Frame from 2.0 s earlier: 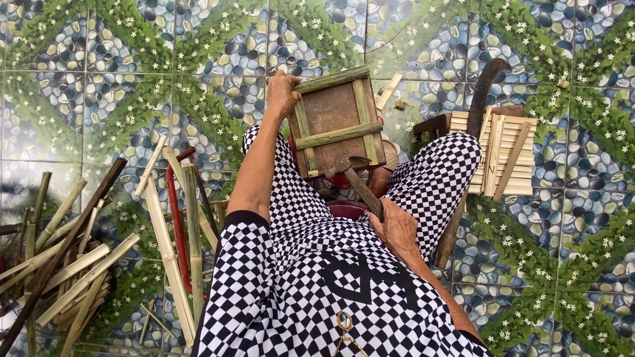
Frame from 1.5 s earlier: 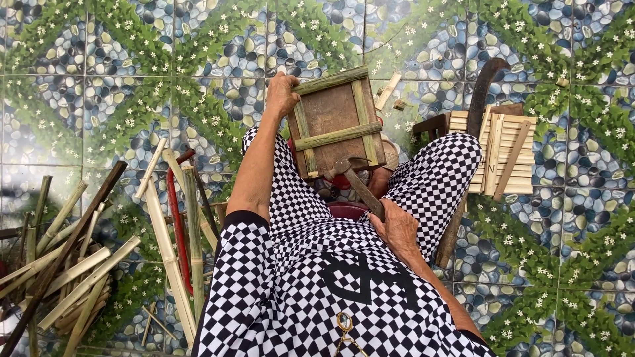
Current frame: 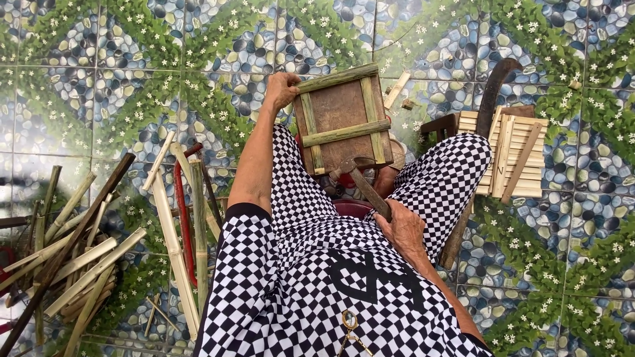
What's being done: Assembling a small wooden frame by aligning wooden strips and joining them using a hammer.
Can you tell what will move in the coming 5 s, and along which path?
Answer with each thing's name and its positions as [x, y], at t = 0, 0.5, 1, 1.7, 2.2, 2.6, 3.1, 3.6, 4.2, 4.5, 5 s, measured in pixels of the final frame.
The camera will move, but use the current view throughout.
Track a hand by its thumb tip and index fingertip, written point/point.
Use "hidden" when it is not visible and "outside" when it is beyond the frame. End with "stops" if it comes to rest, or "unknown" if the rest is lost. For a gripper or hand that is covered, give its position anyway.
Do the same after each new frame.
claw hammer with wooden handle: [369, 191] [368, 190] [368, 191] [370, 189] [413, 180] [526, 164] [497, 158] [494, 159] [493, 157] [488, 163] [482, 163]
green bamboo strip with pale underside: [346, 133] [346, 133] [346, 133] [346, 133] [346, 133] [346, 133] [346, 133] [346, 133] [347, 125] [349, 126] [393, 132]
left hand: [298, 90]/[302, 82] [295, 88]/[302, 81] [294, 89]/[300, 80] [297, 89]/[300, 79] [296, 84]/[289, 63] [292, 85]/[286, 72] [288, 89]/[287, 77] [301, 95]/[311, 88] [351, 131]/[353, 118] [351, 131]/[354, 119] [390, 134]/[407, 124]
right hand: [374, 215]/[384, 202] [374, 216]/[385, 204] [375, 216]/[386, 204] [375, 214]/[387, 202] [408, 205]/[418, 192] [500, 184]/[511, 188] [478, 172]/[488, 173] [478, 172]/[486, 171] [471, 167]/[486, 173] [495, 164]/[512, 165] [446, 148]/[448, 141]

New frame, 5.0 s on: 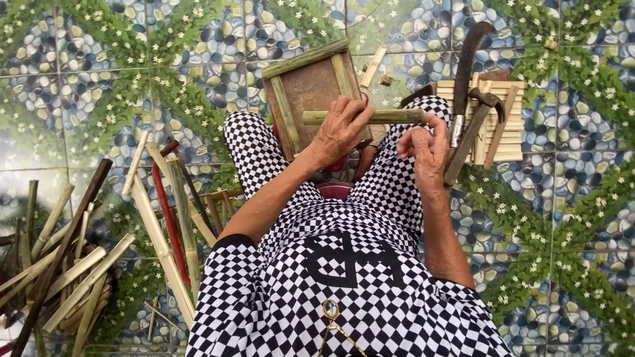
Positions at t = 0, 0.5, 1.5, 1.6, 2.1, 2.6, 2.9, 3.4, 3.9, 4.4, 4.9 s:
green bamboo strip with pale underside: [364, 117] [530, 105] [501, 122] [501, 122] [513, 132] [513, 132] [513, 132] [512, 129] [507, 127] [497, 137] [497, 137]
notched green bamboo strip: [286, 113] [286, 113] [286, 113] [286, 113] [286, 113] [286, 113] [286, 113] [286, 113] [286, 113] [274, 124] [273, 124]
left hand: [362, 119]/[377, 107] [356, 112]/[364, 108] [322, 135]/[323, 134] [320, 133]/[321, 132] [284, 119]/[285, 118] [285, 120]/[285, 119] [284, 117]/[285, 116] [277, 124]/[278, 124] [275, 122]/[274, 121] [287, 120]/[270, 116] [287, 122]/[270, 118]
right hand: [418, 127]/[421, 119] [529, 152]/[523, 147] [503, 162]/[496, 158] [506, 162]/[498, 157] [495, 169]/[487, 168] [491, 165]/[493, 164] [508, 177]/[505, 176] [490, 153]/[494, 138] [494, 153]/[489, 150] [430, 105]/[427, 100] [337, 116]/[350, 110]

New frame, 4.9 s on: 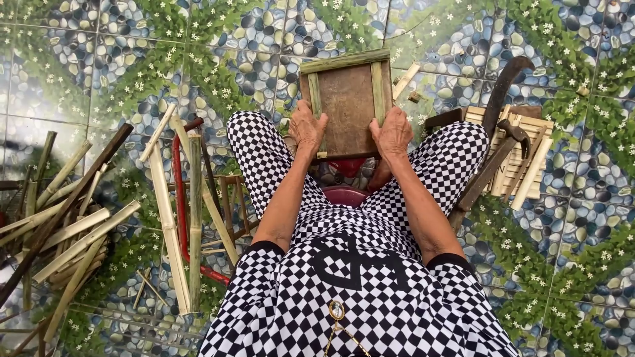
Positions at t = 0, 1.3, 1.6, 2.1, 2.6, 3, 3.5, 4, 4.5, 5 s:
thick green bamboo strip: [344, 60] [346, 85] [343, 86] [344, 90] [344, 90] stops
notched green bamboo strip: [316, 113] [317, 135] [314, 137] [316, 139] [316, 139] [315, 138] [310, 139] stops
notched green bamboo strip: [379, 105] [379, 131] [376, 133] [378, 135] [380, 135] [381, 133] [390, 133] stops
left hand: [323, 114]/[308, 107] [314, 105]/[295, 91] [317, 99]/[297, 83] [314, 101]/[299, 91] [311, 101]/[298, 93] [312, 103]/[299, 93] [311, 104]/[300, 94] [310, 102]/[304, 84] [311, 99]/[308, 90] [310, 99]/[307, 91]
right hand: [373, 120]/[388, 117] [382, 112]/[389, 100] [370, 100]/[380, 74] [368, 104]/[382, 75] [373, 103]/[397, 71] [371, 101]/[388, 85] [377, 100]/[388, 90] [379, 99]/[390, 87] [380, 98]/[391, 75] [381, 97]/[386, 75]

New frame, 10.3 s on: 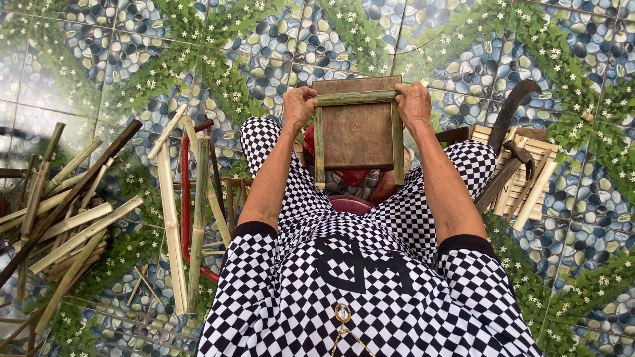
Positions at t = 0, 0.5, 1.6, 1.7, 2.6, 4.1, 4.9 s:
right hand: [398, 96]/[395, 87] [400, 99]/[406, 83] [403, 96]/[404, 92] [404, 96]/[404, 92] [400, 99]/[401, 87] [402, 101]/[405, 95] [395, 99]/[402, 97]

